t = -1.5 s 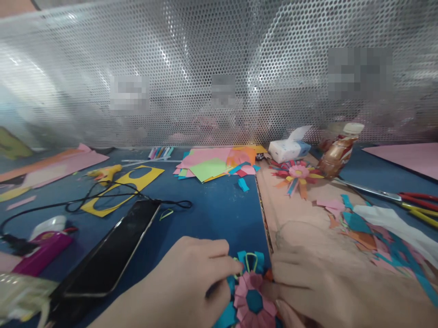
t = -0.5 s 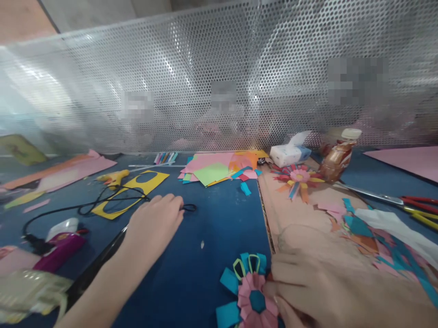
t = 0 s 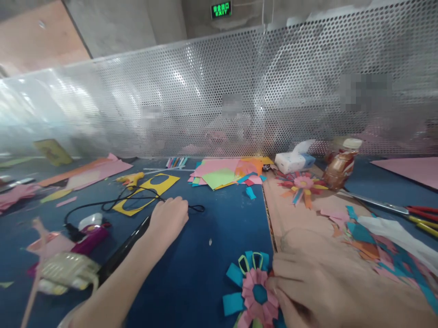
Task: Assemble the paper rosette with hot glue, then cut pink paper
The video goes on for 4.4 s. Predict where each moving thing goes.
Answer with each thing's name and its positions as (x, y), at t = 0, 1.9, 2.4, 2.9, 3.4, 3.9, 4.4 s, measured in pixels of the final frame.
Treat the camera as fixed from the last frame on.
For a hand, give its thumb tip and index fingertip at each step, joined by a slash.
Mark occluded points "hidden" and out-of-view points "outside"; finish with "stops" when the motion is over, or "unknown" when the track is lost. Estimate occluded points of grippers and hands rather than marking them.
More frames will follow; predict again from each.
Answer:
yellow hot glue gun: (131, 179) hidden (227, 126) (249, 134) (282, 112) (272, 111) (238, 122)
small light green paper loop: (183, 217) (183, 217) (184, 217) (184, 217) (184, 215) (184, 187) (184, 151)
right hand: (279, 285)/(294, 310) (269, 247)/(246, 244) (207, 140)/(208, 146) (237, 139)/(235, 148) (267, 120)/(259, 133) (254, 125)/(252, 133) (238, 147)/(233, 144)

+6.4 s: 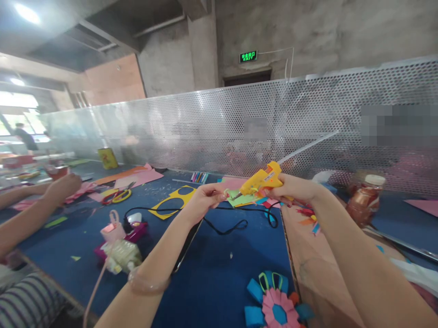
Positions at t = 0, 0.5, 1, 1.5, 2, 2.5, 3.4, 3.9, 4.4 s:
yellow hot glue gun: (263, 179) (263, 178) (262, 179) (262, 179) (262, 179) (261, 180) (268, 164) (216, 180) (177, 192)
small light green paper loop: (228, 194) (228, 194) (228, 195) (229, 195) (229, 196) (229, 195) (221, 184) (230, 227) (204, 192)
left hand: (227, 196)/(225, 197) (227, 195)/(225, 195) (227, 195)/(224, 195) (227, 196)/(226, 196) (228, 196)/(224, 196) (228, 196)/(224, 198) (221, 186)/(217, 186) (223, 222)/(219, 224) (205, 193)/(202, 198)
right hand: (265, 195)/(274, 197) (267, 196)/(275, 197) (266, 195)/(273, 196) (266, 195)/(272, 196) (265, 196)/(272, 197) (265, 196)/(272, 197) (270, 186)/(279, 189) unknown

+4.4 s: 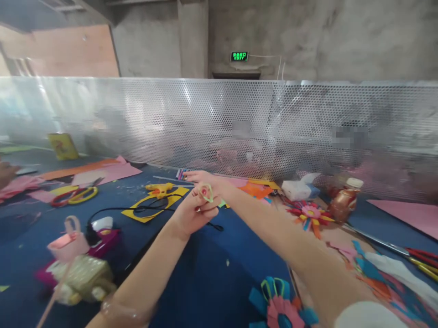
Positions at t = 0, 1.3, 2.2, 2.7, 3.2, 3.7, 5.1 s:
pink and blue paper rosette with green tails: (283, 319) hidden hidden hidden (319, 279) (327, 282) (330, 288)
small light green paper loop: (207, 193) (268, 252) (276, 255) (279, 254) (293, 263) (308, 279) (300, 280)
left hand: (210, 194)/(203, 199) (269, 256)/(263, 250) (277, 264)/(269, 252) (280, 262)/(271, 251) (296, 275)/(284, 265) (315, 298)/(303, 288) (303, 292)/(291, 285)

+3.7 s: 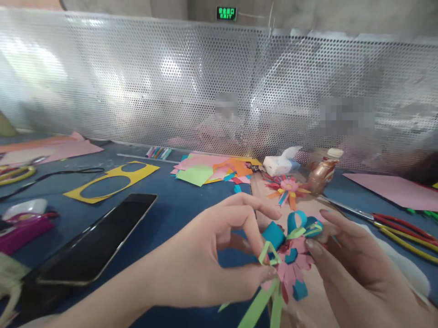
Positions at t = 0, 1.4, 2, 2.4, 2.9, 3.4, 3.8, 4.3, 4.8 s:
small light green paper loop: (268, 254) (263, 253) (274, 275) (280, 280) (281, 280) (281, 281) (281, 281) (283, 284) (289, 287)
left hand: (274, 277)/(259, 266) (264, 266)/(249, 261) (276, 296)/(259, 283) (282, 298)/(260, 284) (284, 297)/(263, 288) (283, 299)/(266, 288) (283, 300)/(268, 289) (281, 301)/(270, 293) (285, 296)/(274, 300)
right hand: (311, 240)/(314, 214) (296, 237)/(297, 223) (294, 270)/(304, 277) (297, 274)/(294, 277) (299, 271)/(294, 275) (309, 278)/(303, 283) (309, 273)/(299, 282) (310, 273)/(295, 274) (305, 276)/(297, 281)

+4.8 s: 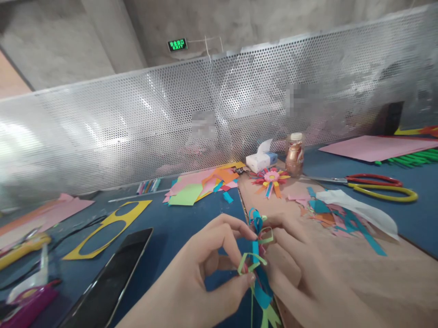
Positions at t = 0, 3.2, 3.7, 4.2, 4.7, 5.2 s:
pink and blue paper rosette with green tails: (259, 257) hidden hidden hidden (257, 296) (257, 296)
small light green paper loop: (251, 262) (237, 288) (233, 272) (229, 262) (233, 254) (235, 253)
left hand: (251, 271)/(238, 276) (232, 296)/(236, 298) (228, 271)/(225, 281) (225, 261)/(225, 269) (230, 254)/(228, 259) (235, 259)/(235, 265)

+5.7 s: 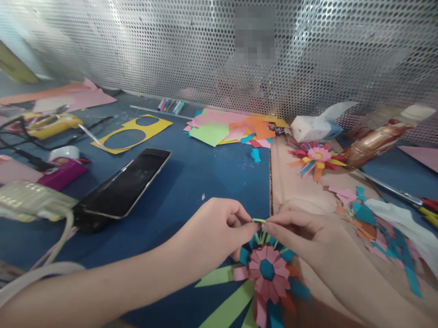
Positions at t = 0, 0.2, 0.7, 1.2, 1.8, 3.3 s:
left hand: (261, 227)/(253, 236) (261, 228)/(254, 237) (268, 225)/(259, 238) (268, 229)/(260, 238) (266, 233)/(257, 246) (267, 229)/(255, 236)
right hand: (266, 223)/(261, 229) (265, 223)/(261, 227) (268, 222)/(263, 226) (270, 223)/(265, 228) (271, 225)/(266, 230) (274, 235)/(266, 227)

